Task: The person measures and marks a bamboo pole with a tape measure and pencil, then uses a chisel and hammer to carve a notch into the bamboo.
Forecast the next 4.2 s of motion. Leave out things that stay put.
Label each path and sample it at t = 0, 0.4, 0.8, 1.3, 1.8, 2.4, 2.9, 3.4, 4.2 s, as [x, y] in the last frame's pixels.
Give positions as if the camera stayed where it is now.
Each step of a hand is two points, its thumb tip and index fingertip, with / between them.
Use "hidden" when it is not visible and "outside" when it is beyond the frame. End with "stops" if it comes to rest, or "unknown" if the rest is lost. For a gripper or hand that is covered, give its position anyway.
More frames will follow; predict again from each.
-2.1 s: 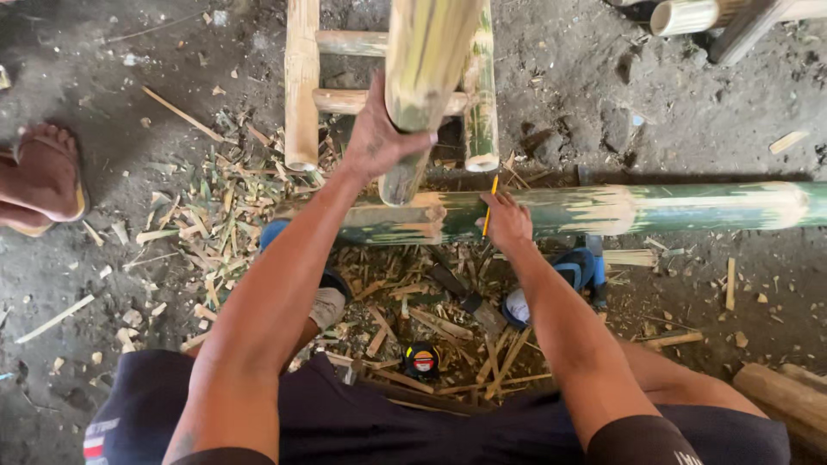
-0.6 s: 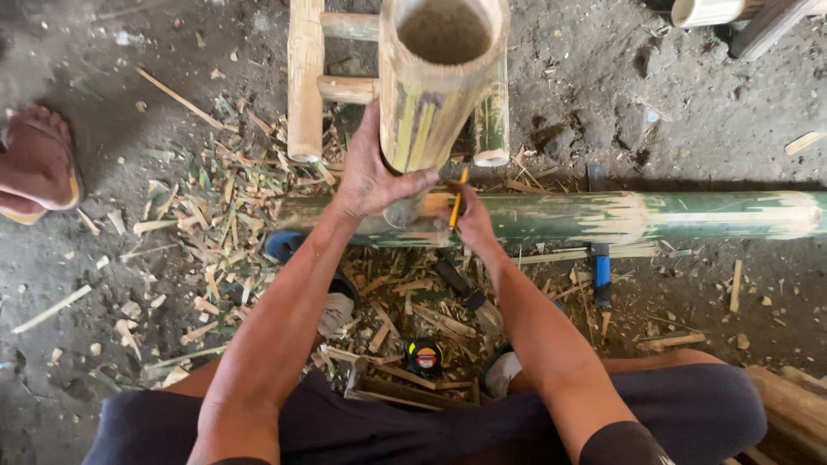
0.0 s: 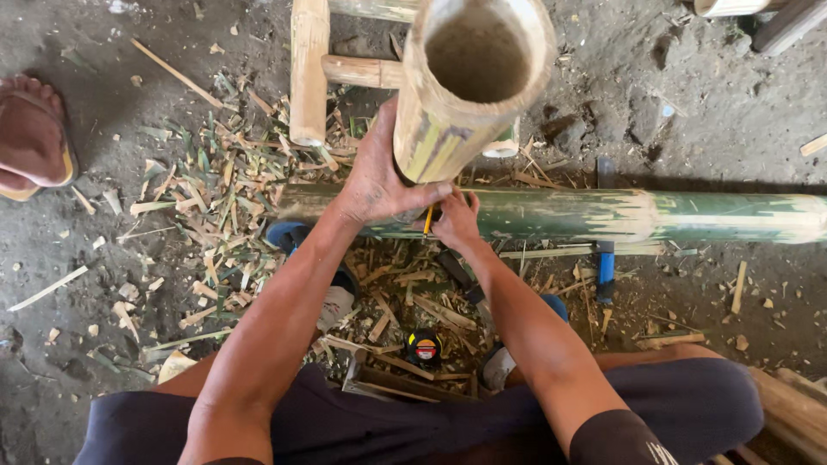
short pale bamboo tube: [452, 110] [454, 117] [448, 116] [443, 124] [447, 111] [450, 125] [441, 115] [456, 128] [458, 145]
yellow pencil: [429, 218] [429, 224] [429, 224] [424, 227] [468, 198] [429, 230] [438, 259] [389, 265] [429, 245]
left hand: [449, 187]/[417, 93] [438, 208]/[407, 83] [448, 195]/[408, 94] [445, 198]/[409, 113] [449, 188]/[412, 104] [448, 201]/[411, 111] [444, 190]/[397, 93] [450, 202]/[411, 106] [445, 215]/[406, 116]
right hand: [415, 231]/[429, 197] [416, 228]/[431, 194] [415, 229]/[432, 202] [427, 220]/[428, 195] [448, 203]/[453, 179] [432, 221]/[429, 193] [424, 260]/[426, 251] [379, 261]/[381, 234] [415, 239]/[412, 232]

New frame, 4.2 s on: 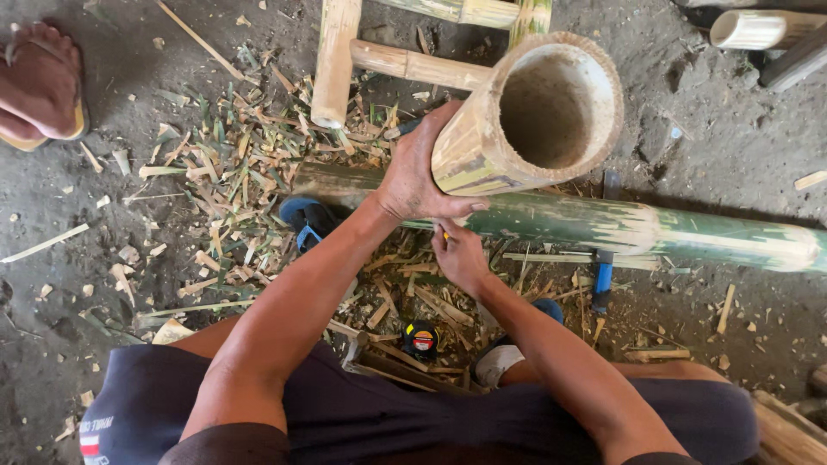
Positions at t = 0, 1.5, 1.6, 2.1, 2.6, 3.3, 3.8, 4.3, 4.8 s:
short pale bamboo tube: [507, 136] [533, 67] [539, 64] [520, 71] [514, 27] [474, 59] [383, 71] [262, 62] [214, 54]
yellow pencil: [446, 236] hidden [395, 129] [383, 151] [416, 158] [461, 168] [457, 141] [387, 194] [405, 186]
left hand: [482, 203]/[459, 101] [493, 152]/[461, 52] [500, 158]/[459, 47] [496, 137]/[460, 34] [500, 94]/[461, 0] [476, 93]/[441, 11] [393, 109]/[359, 97] [287, 100]/[245, 108] [378, 172]/[385, 167]
right hand: [433, 229]/[430, 221] [425, 142]/[424, 149] [400, 145]/[403, 152] [373, 154]/[384, 160] [432, 132]/[426, 125] [460, 157]/[455, 172] [454, 151]/[451, 166] [396, 203]/[390, 200] [405, 183]/[403, 182]

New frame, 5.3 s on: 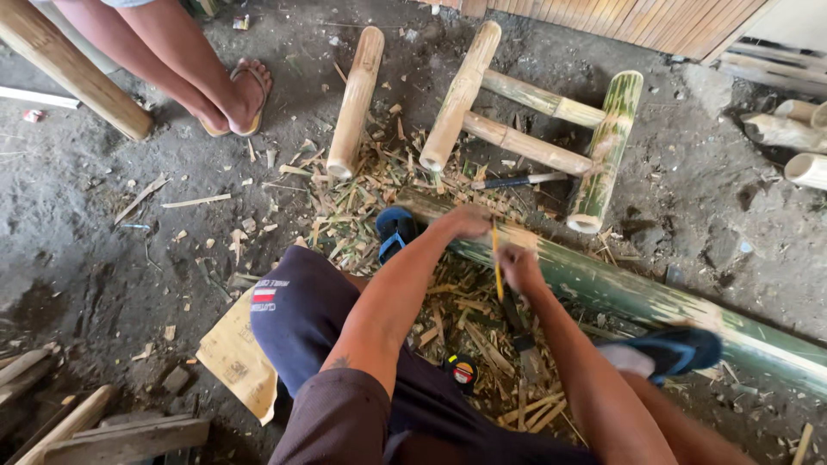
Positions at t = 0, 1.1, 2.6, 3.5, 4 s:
yellow pencil: [498, 262] [472, 333] stops
wooden-handled chisel: [521, 336] hidden [596, 266] [487, 187] [458, 199]
claw hammer: [523, 180] [523, 180] [542, 196] [592, 263] [559, 267]
left hand: [491, 227]/[491, 225] [502, 215]/[503, 197] [552, 197]/[557, 182] [496, 171]/[488, 162] [467, 186]/[460, 179]
right hand: [497, 255]/[494, 258] [504, 343]/[526, 329] [616, 236]/[597, 230] [575, 260]/[584, 244] [545, 268]/[548, 275]

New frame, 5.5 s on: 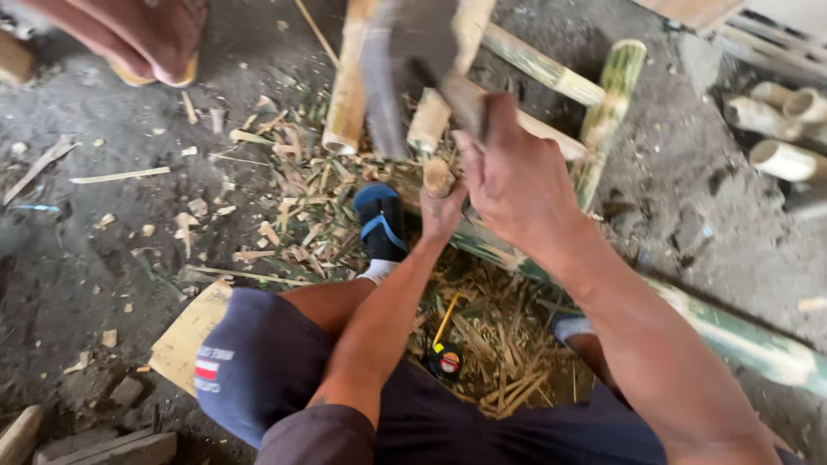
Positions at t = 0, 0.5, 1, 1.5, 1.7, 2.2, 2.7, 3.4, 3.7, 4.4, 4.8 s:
wooden-handled chisel: [439, 181] [439, 180] [440, 179] [441, 182] [426, 191] [431, 186] [432, 188] [433, 171] [531, 178] [489, 173] [554, 213]
claw hammer: [452, 97] [429, 67] [461, 58] [468, 34] [449, 187] [462, 184] [539, 217] [513, 244] [514, 261] [520, 274] [560, 319]
left hand: [465, 180]/[460, 173] [461, 180]/[459, 174] [462, 179]/[464, 173] [464, 181]/[462, 178] [460, 190]/[459, 182] [463, 188]/[461, 176] [452, 182]/[451, 183] [454, 162]/[453, 163] [545, 183]/[532, 173] [507, 138]/[486, 117] [583, 227]/[579, 194]
right hand: [469, 148]/[486, 128] [458, 136]/[475, 130] [481, 124]/[491, 114] [462, 73]/[478, 49] [461, 194]/[465, 161] [479, 199]/[486, 188] [528, 230]/[540, 228] [505, 258]/[525, 232] [505, 260]/[525, 241] [505, 267]/[524, 248] [547, 307]/[549, 315]

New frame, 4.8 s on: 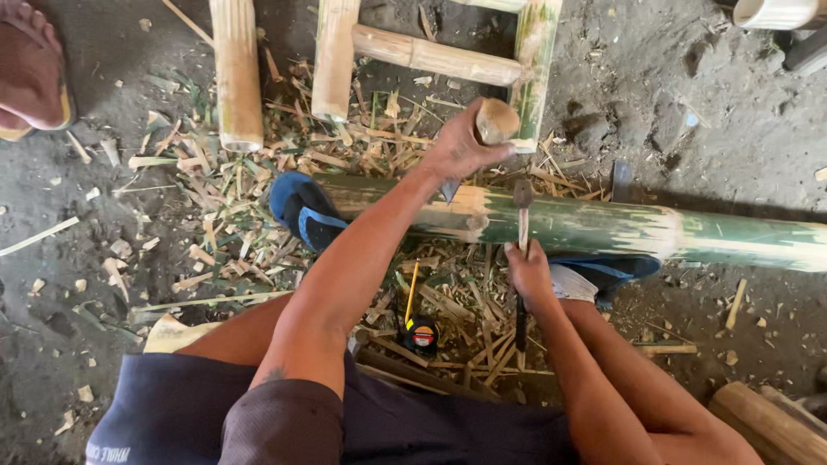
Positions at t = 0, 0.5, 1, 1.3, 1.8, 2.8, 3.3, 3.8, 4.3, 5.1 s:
wooden-handled chisel: [478, 142] [505, 163] [491, 158] [516, 155] [528, 178] [542, 195] [536, 192] [536, 196] [549, 192] [462, 124]
claw hammer: [523, 252] [519, 252] [535, 252] [588, 240] [571, 228] [577, 258] [580, 247] [574, 242] [566, 251] [528, 248]
left hand: [511, 150]/[501, 112] [523, 180]/[525, 149] [512, 179]/[525, 139] [533, 182]/[534, 133] [531, 208]/[546, 167] [533, 222]/[543, 186] [526, 219]/[537, 189] [527, 221]/[535, 190] [539, 222]/[549, 181] [485, 92]/[464, 71]
right hand: [507, 243]/[512, 250] [505, 247]/[509, 251] [521, 245]/[522, 248] [571, 233]/[572, 238] [563, 239]/[574, 218] [566, 268]/[570, 264] [573, 260]/[581, 248] [572, 267]/[580, 258] [549, 258]/[556, 252] [516, 252]/[521, 250]

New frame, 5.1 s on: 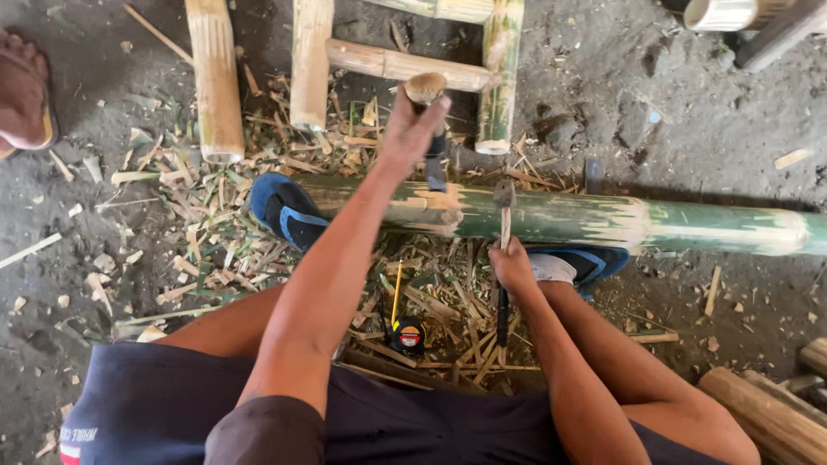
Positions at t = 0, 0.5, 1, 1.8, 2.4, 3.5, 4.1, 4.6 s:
wooden-handled chisel: [430, 127] [352, 148] [353, 144] [339, 154] [348, 146] [364, 149] [361, 150] [382, 139]
claw hammer: [504, 245] [498, 252] [490, 216] [329, 134] [295, 61] outside [441, 184] [494, 243]
left hand: [449, 96]/[430, 76] [350, 114]/[337, 110] [355, 117]/[351, 114] [371, 146]/[356, 134] [371, 140]/[365, 133] [383, 141]/[377, 134] [379, 140]/[375, 137] [396, 115]/[390, 114]
right hand: [493, 250]/[497, 248] [485, 252]/[493, 250] [477, 221]/[481, 221] [364, 151]/[358, 134] [347, 104]/[341, 65] [341, 60]/[345, 32] [442, 205]/[448, 182] [487, 249]/[492, 246]

